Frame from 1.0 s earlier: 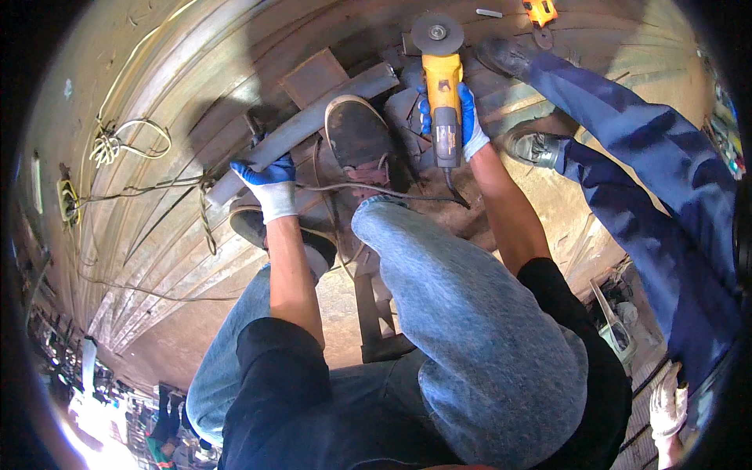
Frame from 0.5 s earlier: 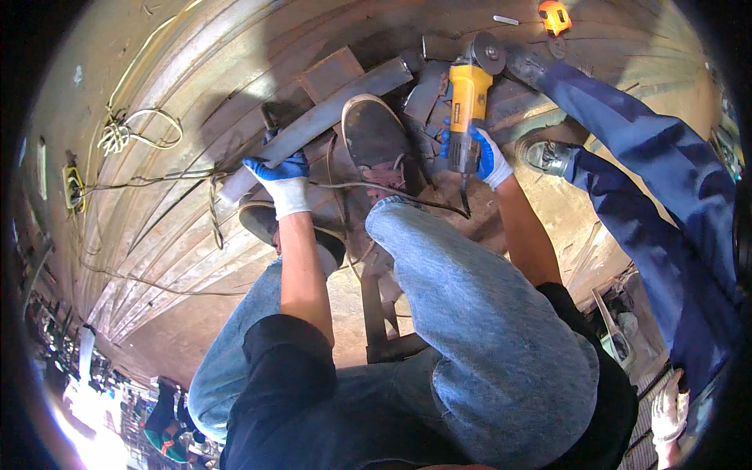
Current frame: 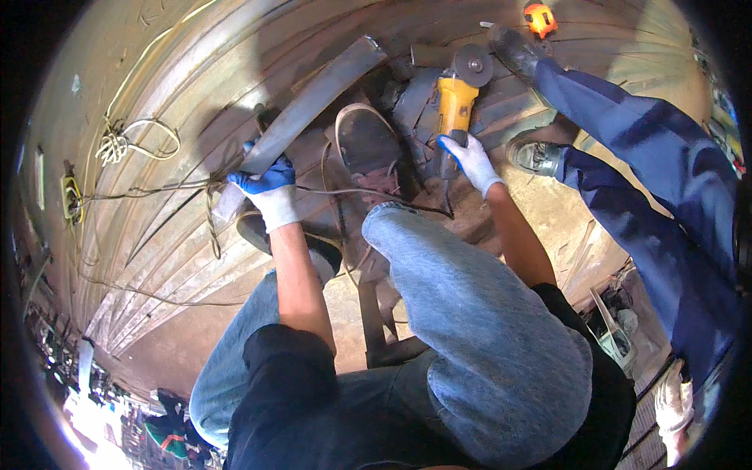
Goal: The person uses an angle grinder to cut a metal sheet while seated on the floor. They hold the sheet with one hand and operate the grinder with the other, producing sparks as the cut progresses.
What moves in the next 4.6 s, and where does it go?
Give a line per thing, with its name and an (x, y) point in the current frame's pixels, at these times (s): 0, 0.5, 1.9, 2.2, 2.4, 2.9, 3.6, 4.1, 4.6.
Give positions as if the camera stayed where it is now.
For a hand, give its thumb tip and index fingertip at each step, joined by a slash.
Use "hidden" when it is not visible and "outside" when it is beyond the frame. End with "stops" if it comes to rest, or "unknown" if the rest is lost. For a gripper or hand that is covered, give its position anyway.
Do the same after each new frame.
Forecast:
flat gray steel strip: (298, 115) (165, 242) hidden hidden hidden hidden hidden hidden hidden
left hand: (223, 176)/(244, 144) (174, 194)/(185, 142) (97, 293)/(55, 171) (120, 419)/(55, 332) (126, 442)/(72, 396) unknown
right hand: (439, 141)/(444, 137) (496, 121)/(504, 114) unknown

